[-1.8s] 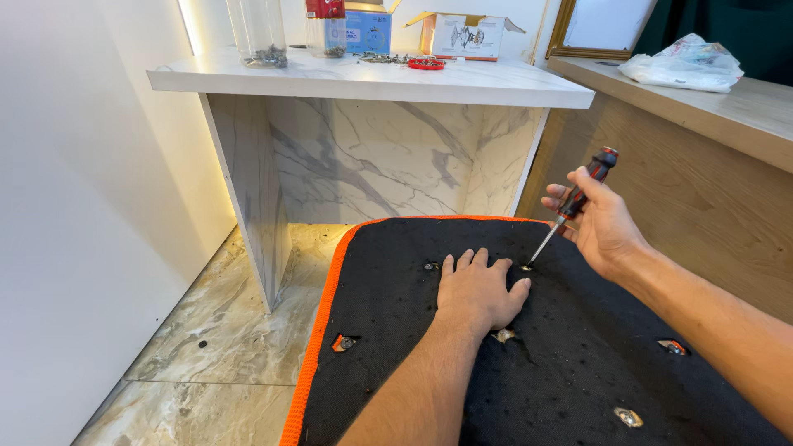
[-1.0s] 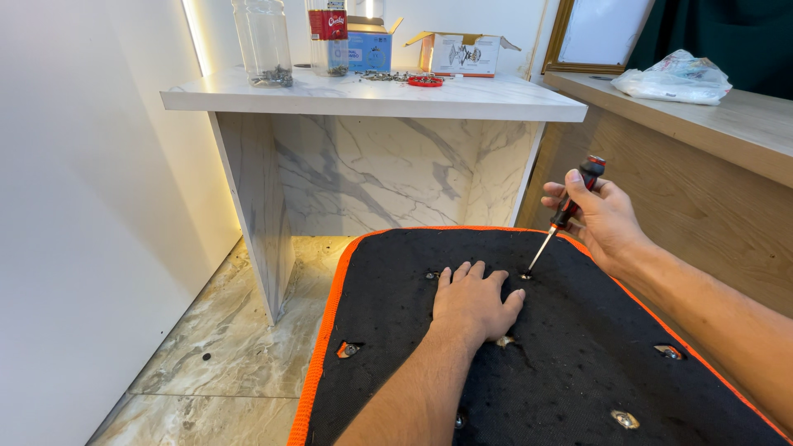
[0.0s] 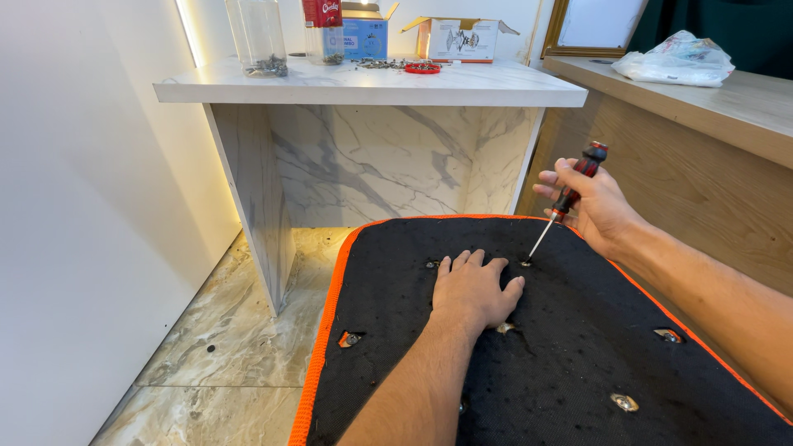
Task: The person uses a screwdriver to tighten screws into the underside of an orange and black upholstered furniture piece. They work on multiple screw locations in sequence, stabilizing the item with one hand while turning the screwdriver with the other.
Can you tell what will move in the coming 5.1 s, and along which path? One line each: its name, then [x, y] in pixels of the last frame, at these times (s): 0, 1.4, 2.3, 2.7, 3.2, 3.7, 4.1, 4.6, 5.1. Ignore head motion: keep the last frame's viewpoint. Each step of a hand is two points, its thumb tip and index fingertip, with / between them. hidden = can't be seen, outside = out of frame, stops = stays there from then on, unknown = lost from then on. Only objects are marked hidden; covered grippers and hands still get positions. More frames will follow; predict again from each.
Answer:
left hand: [519, 281]/[501, 260] [534, 289]/[495, 259] [532, 288]/[496, 258] stops
right hand: [565, 164]/[565, 168] [583, 152]/[558, 161] [588, 155]/[566, 163] [583, 156]/[560, 159] [566, 159]/[558, 163] [563, 164]/[565, 166] [563, 159]/[563, 162] stops

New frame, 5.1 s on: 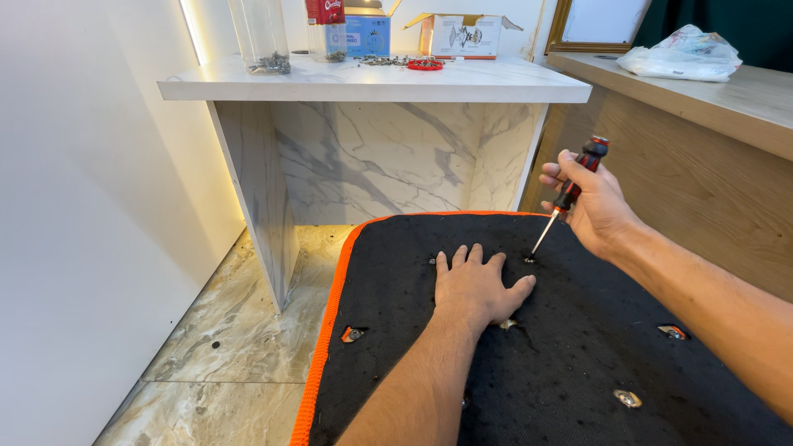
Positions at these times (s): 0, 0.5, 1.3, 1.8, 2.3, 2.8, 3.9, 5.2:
right hand: [567, 155]/[565, 158] [577, 155]/[570, 157] [571, 160]/[577, 160] [587, 154]/[583, 165] [581, 156]/[570, 161] [575, 161]/[556, 164] [584, 154]/[579, 164] [585, 160]/[579, 171]

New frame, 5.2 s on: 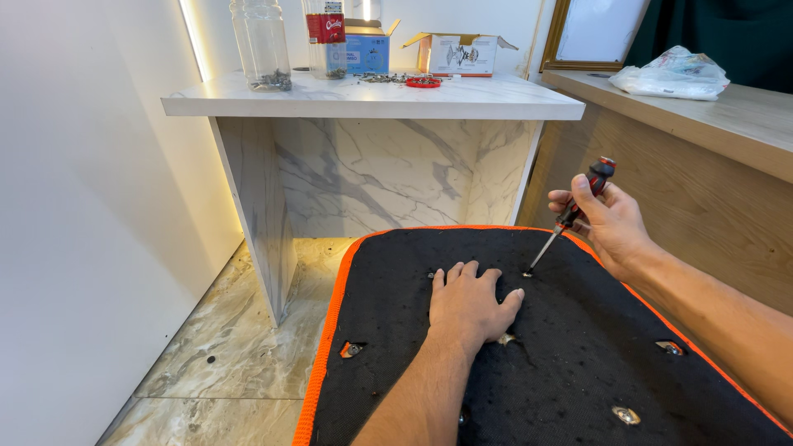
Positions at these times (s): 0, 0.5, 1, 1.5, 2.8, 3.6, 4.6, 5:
red and black screwdriver: [569, 214] [547, 209] [551, 208] [569, 212] [576, 199] [571, 210] [581, 216] [596, 223]
left hand: [518, 295]/[493, 272] [518, 295]/[493, 272] [517, 297]/[492, 274] [527, 297]/[511, 264] [552, 288]/[528, 259] [562, 295]/[537, 266] [567, 301]/[545, 274] [563, 300]/[543, 276]
right hand: [580, 177]/[574, 188] [555, 168]/[555, 170] [559, 167]/[547, 160] [571, 171]/[568, 172] [582, 145]/[576, 156] [591, 161]/[577, 161] [611, 162]/[578, 177] [606, 177]/[597, 190]

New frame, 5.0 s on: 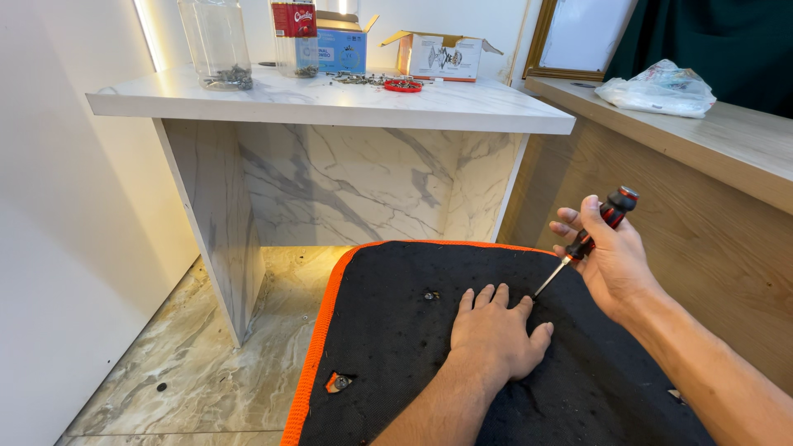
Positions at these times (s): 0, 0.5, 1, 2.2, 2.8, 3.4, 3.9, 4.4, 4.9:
red and black screwdriver: [581, 244] [577, 243] [573, 240] [575, 241] [564, 236] [571, 239] [563, 235] [564, 237] [574, 242]
left hand: [547, 327]/[525, 298] [546, 330]/[524, 298] [545, 329]/[522, 298] [549, 334]/[502, 290] stops
right hand: [592, 197]/[582, 209] [581, 195]/[577, 198] [586, 195]/[573, 204] [584, 196]/[574, 205] [588, 199]/[570, 202] [575, 199]/[572, 196] [595, 195]/[569, 198] [581, 194]/[569, 201] [584, 199]/[575, 203]

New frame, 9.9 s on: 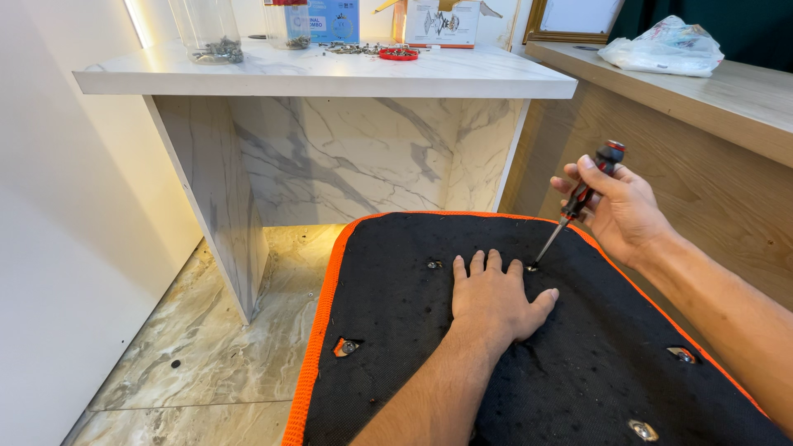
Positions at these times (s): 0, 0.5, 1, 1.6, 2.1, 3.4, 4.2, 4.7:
right hand: [586, 157]/[578, 162] [586, 169]/[573, 167] [573, 160]/[564, 165] [591, 154]/[572, 161] [593, 162]/[574, 160] [582, 163]/[583, 164] [602, 154]/[590, 169] [599, 158]/[578, 162]

